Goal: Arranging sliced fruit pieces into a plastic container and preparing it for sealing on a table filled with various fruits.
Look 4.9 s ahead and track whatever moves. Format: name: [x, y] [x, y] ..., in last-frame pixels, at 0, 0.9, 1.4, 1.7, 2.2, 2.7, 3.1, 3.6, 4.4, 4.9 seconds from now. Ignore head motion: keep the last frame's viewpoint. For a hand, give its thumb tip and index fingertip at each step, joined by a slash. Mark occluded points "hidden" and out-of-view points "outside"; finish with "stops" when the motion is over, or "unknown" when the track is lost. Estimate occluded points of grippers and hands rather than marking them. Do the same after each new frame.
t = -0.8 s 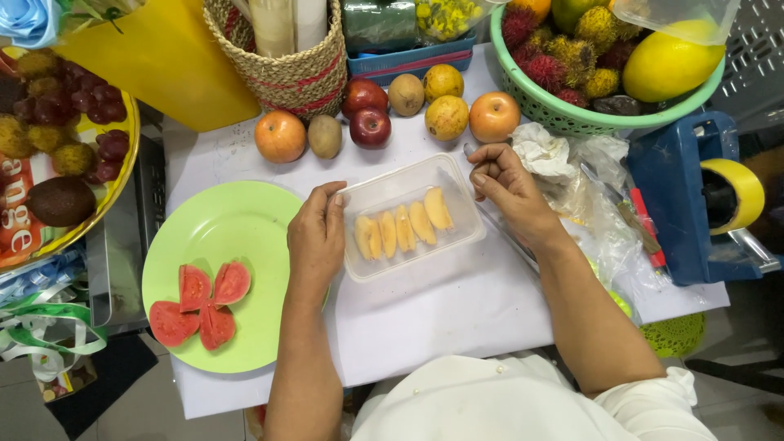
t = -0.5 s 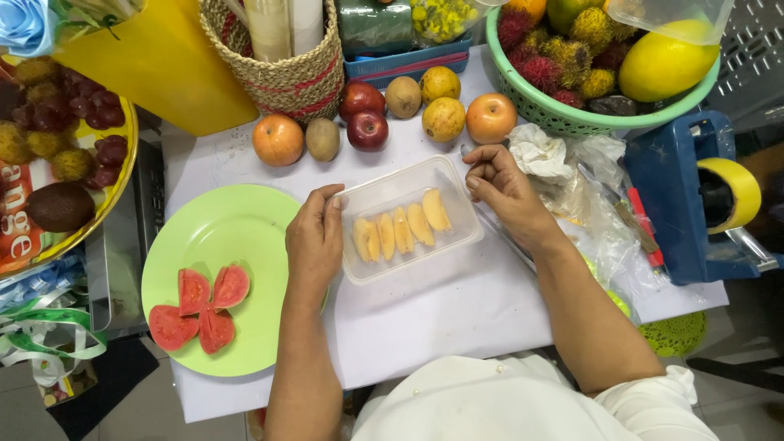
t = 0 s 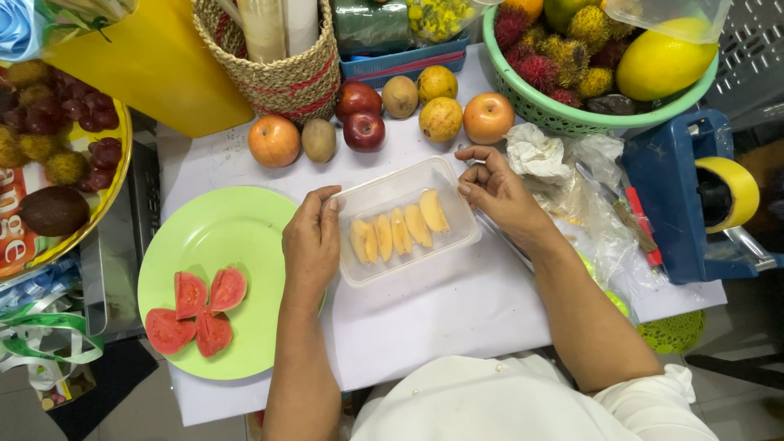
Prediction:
clear plastic container with fruit slices: [405, 220] [403, 220] [404, 219] [405, 220] [403, 219] [399, 220] [400, 220] [398, 210] [414, 195] [401, 217]
left hand: [330, 199]/[340, 190] [329, 199]/[339, 189] [329, 199]/[339, 190] [326, 199]/[339, 190] [326, 200]/[339, 192] [308, 199]/[322, 184] [306, 195]/[327, 185] [305, 200]/[319, 186] [365, 236]/[338, 184] [340, 209]/[333, 194]
right hand: [460, 186]/[462, 154] [472, 179]/[471, 165] [470, 183]/[469, 169] [463, 186]/[465, 177] [463, 188]/[462, 183] [465, 187]/[470, 175] [474, 184]/[473, 173] [456, 238]/[461, 158] [485, 188]/[482, 145] [464, 209]/[464, 157]

